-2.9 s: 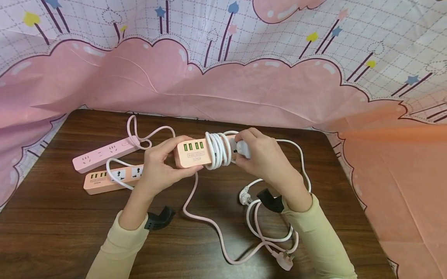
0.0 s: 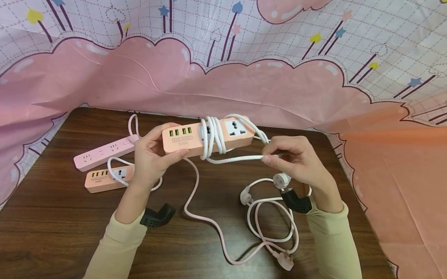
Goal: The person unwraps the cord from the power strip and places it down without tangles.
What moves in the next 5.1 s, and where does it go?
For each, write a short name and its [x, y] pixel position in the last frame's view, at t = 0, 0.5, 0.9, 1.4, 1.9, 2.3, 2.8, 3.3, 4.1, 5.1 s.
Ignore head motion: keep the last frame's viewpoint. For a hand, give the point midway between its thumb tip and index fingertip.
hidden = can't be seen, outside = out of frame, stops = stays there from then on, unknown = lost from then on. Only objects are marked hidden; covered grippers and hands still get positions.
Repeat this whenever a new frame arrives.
peach power strip with white cord: [208, 136] [209, 147] [187, 129] [170, 121] [182, 126] [196, 132] [199, 141] [192, 133] [190, 143] [138, 113]
left hand: [189, 139] [185, 144] [170, 131] [148, 123] [162, 126] [174, 131] [179, 138] [173, 132] [170, 139] [119, 117]
right hand: [265, 160] [272, 136] [299, 145] [298, 171] [284, 184] [247, 166] [239, 141] [270, 166] [326, 116] [314, 182]

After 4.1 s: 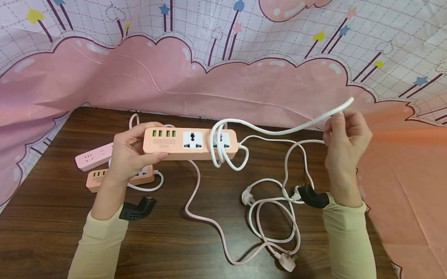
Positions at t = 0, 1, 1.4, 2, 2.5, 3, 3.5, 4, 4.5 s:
peach power strip with white cord: [191, 143] [139, 113] [140, 114] [147, 119] [155, 124] [155, 127] [146, 131] [97, 135] [66, 189]
left hand: [171, 140] [119, 117] [121, 118] [127, 123] [134, 127] [134, 130] [125, 131] [78, 137] unknown
right hand: [330, 116] [316, 183] [306, 193] [284, 180] [233, 143] [245, 143] [263, 138] [328, 122] [322, 147]

